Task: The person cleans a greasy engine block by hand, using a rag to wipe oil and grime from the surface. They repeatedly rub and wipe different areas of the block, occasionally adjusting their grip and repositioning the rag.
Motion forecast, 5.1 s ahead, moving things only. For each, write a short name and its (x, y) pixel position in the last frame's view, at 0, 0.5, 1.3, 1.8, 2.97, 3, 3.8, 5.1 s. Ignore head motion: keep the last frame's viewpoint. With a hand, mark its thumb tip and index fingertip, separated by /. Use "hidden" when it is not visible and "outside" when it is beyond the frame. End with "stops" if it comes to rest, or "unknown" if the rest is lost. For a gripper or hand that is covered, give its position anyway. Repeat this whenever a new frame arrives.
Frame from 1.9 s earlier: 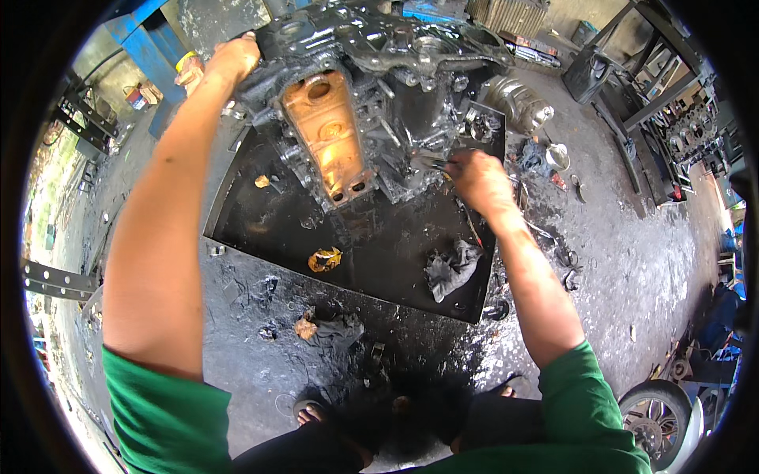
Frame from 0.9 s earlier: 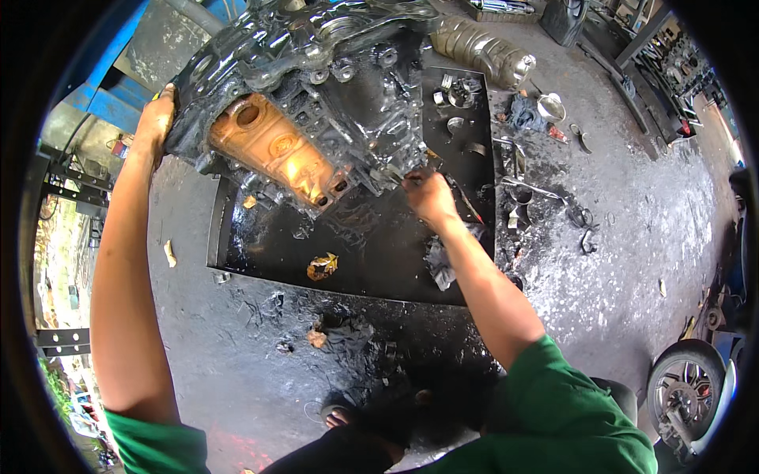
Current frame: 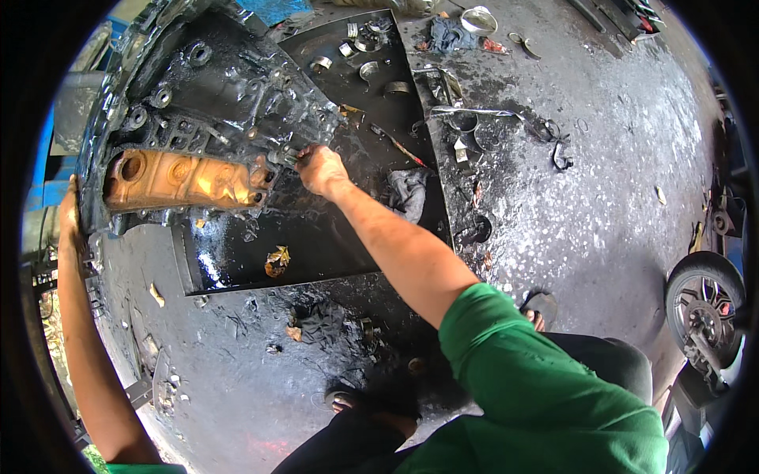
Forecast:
greasy black engine block: (202, 124) (204, 127) (212, 124) (209, 120) (195, 117) (195, 116) (177, 121) (156, 130)
cleaning brush with metal ferrule: (291, 159) (313, 146) (299, 164) (322, 164) (326, 178) (331, 190) (248, 223) (215, 220)
left hand: (74, 176)/(90, 179) (75, 175)/(91, 178) (81, 160)/(101, 164) (83, 155)/(100, 163) (84, 160)/(91, 173) (85, 159)/(93, 173) (104, 110)/(97, 119) (104, 112)/(105, 117)
right hand: (299, 167)/(304, 159) (313, 159)/(316, 152) (301, 174)/(309, 166) (329, 171)/(337, 167) (332, 182)/(346, 182) (339, 192)/(353, 189) (249, 221)/(245, 229) (211, 236)/(223, 217)

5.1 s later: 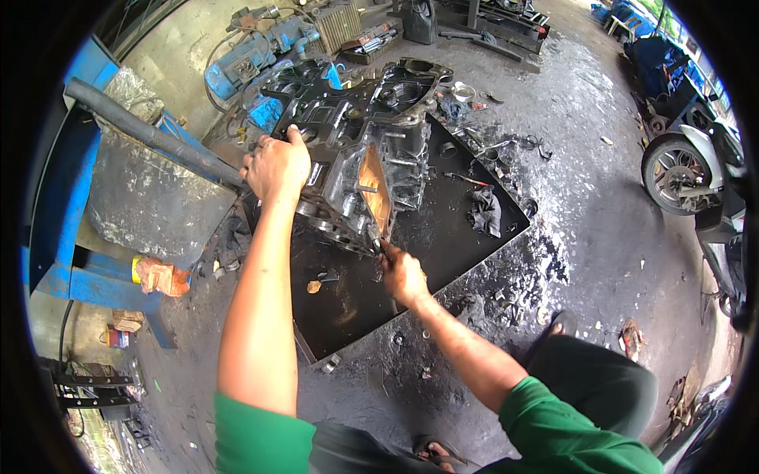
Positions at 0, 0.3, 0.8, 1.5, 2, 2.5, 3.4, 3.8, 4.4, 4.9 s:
cleaning brush with metal ferrule: (379, 243) (374, 237) (418, 238) (351, 219) (356, 223) (358, 217) (333, 193) (336, 198) (350, 171) (355, 161)
left hand: (293, 128)/(262, 145) (287, 127)/(255, 142) (276, 124)/(245, 136) (275, 121)/(248, 133) (275, 122)/(250, 134) (279, 122)/(253, 138) (287, 124)/(266, 141) stops
right hand: (381, 255)/(383, 242) (372, 249)/(376, 253) (427, 257)/(425, 256) (362, 242)/(364, 224) (368, 240)/(368, 225) (375, 242)/(374, 224) (344, 235)/(344, 210) (343, 224)/(345, 193) (357, 198)/(356, 185) (361, 185)/(352, 184)

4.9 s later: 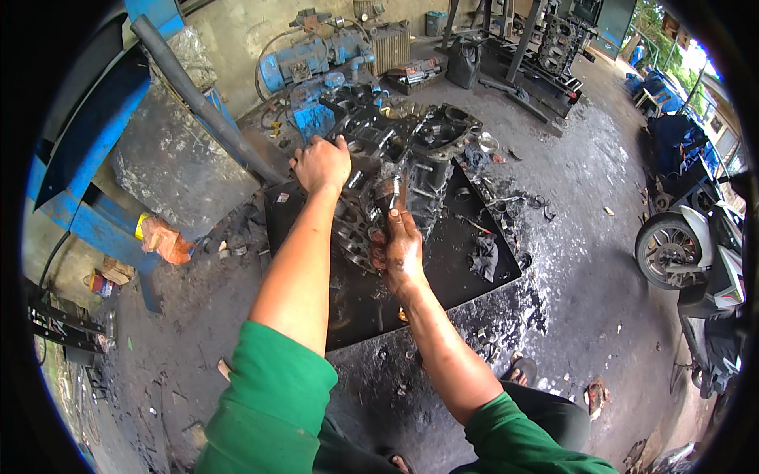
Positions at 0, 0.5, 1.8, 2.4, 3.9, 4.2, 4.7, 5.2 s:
cleaning brush with metal ferrule: (394, 190) (383, 217) (388, 218) (397, 239) (370, 238) (371, 240) (379, 253) (382, 254)
left hand: (340, 139)/(318, 148) (339, 138)/(318, 147) (330, 138)/(304, 144) (329, 136)/(303, 140) (324, 130)/(298, 135) (320, 134)/(294, 138) stops
right hand: (394, 211)/(386, 208) (384, 243)/(380, 234) (392, 242)/(388, 223) (397, 255)/(399, 235) (376, 255)/(375, 244) (379, 263)/(380, 252) (379, 269)/(381, 255) (380, 269)/(381, 258)

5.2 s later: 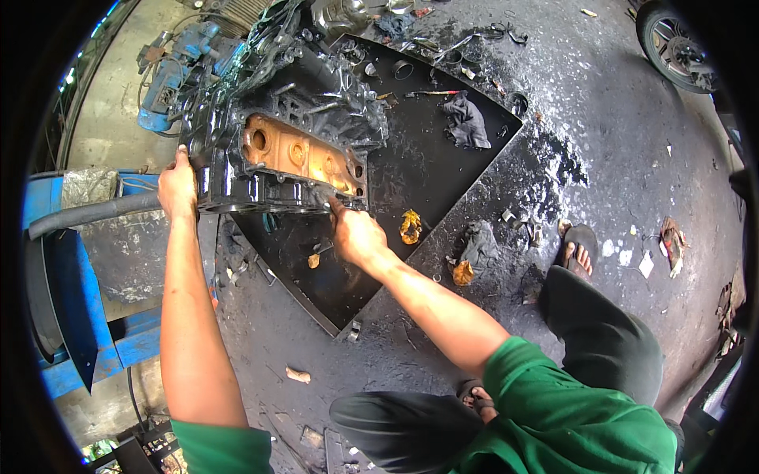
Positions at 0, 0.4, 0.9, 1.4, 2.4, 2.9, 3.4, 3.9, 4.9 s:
cleaning brush with metal ferrule: (330, 200) (333, 201) (326, 202) (356, 212) (347, 210) (349, 209) (348, 207) (352, 210) (367, 215)
right hand: (335, 219)/(334, 202) (341, 215)/(339, 204) (338, 212)/(337, 200) (364, 233)/(362, 230) (346, 224)/(348, 222) (352, 224)/(353, 218) (349, 233)/(350, 227) (353, 233)/(353, 224) (372, 236)/(372, 232)

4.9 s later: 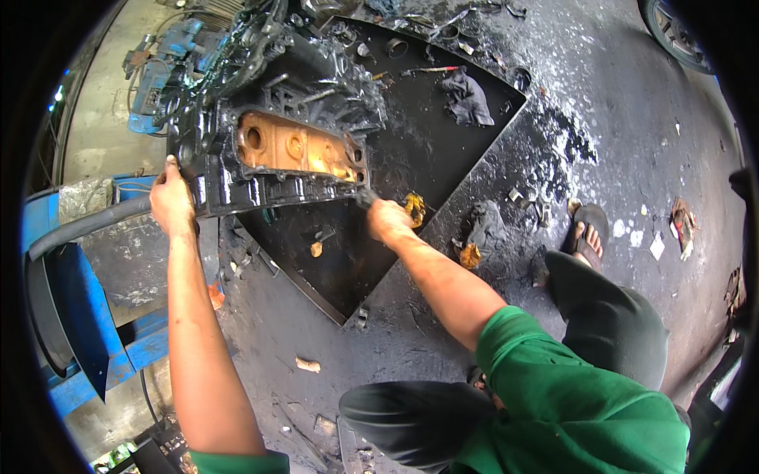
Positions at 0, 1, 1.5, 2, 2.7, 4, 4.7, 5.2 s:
cleaning brush with metal ferrule: (369, 200) (371, 199) (367, 199) (369, 200) hidden (339, 198) (272, 133) (248, 130)
left hand: (170, 156)/(169, 174) (171, 156)/(171, 171) (169, 160)/(170, 177) (166, 170)/(167, 185) (168, 174)/(166, 186) (176, 160)/(175, 170) stops
right hand: (375, 221)/(375, 217) (374, 209)/(378, 214) (371, 215)/(374, 212) (371, 216)/(370, 207) (372, 224)/(373, 218) (338, 211)/(340, 196) (318, 159)/(310, 136) (288, 147)/(275, 120)

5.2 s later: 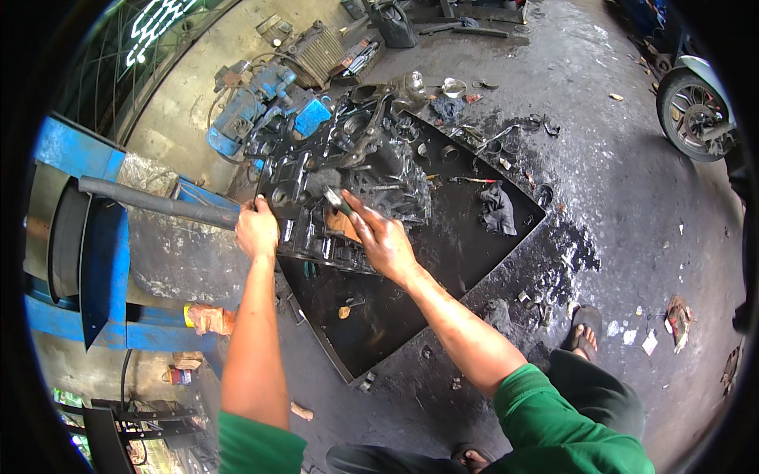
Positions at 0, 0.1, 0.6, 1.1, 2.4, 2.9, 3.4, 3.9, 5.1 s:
cleaning brush with metal ferrule: (333, 198) (339, 204) (355, 247) (354, 243) (402, 282) (416, 270) (394, 241) (364, 208) (344, 210)
left hand: (259, 194)/(253, 203) (259, 195)/(253, 204) (259, 194)/(251, 202) (255, 193)/(248, 202) (244, 199)/(238, 207) (241, 203)/(236, 212) (244, 205)/(238, 213) (251, 200)/(243, 206) (254, 194)/(252, 201)
right hand: (360, 222)/(355, 197) (358, 228)/(353, 201) (373, 265)/(365, 239) (370, 273)/(371, 249) (404, 286)/(402, 284) (414, 276)/(414, 277) (397, 244)/(396, 242) (378, 223)/(375, 211) (368, 225)/(360, 203)

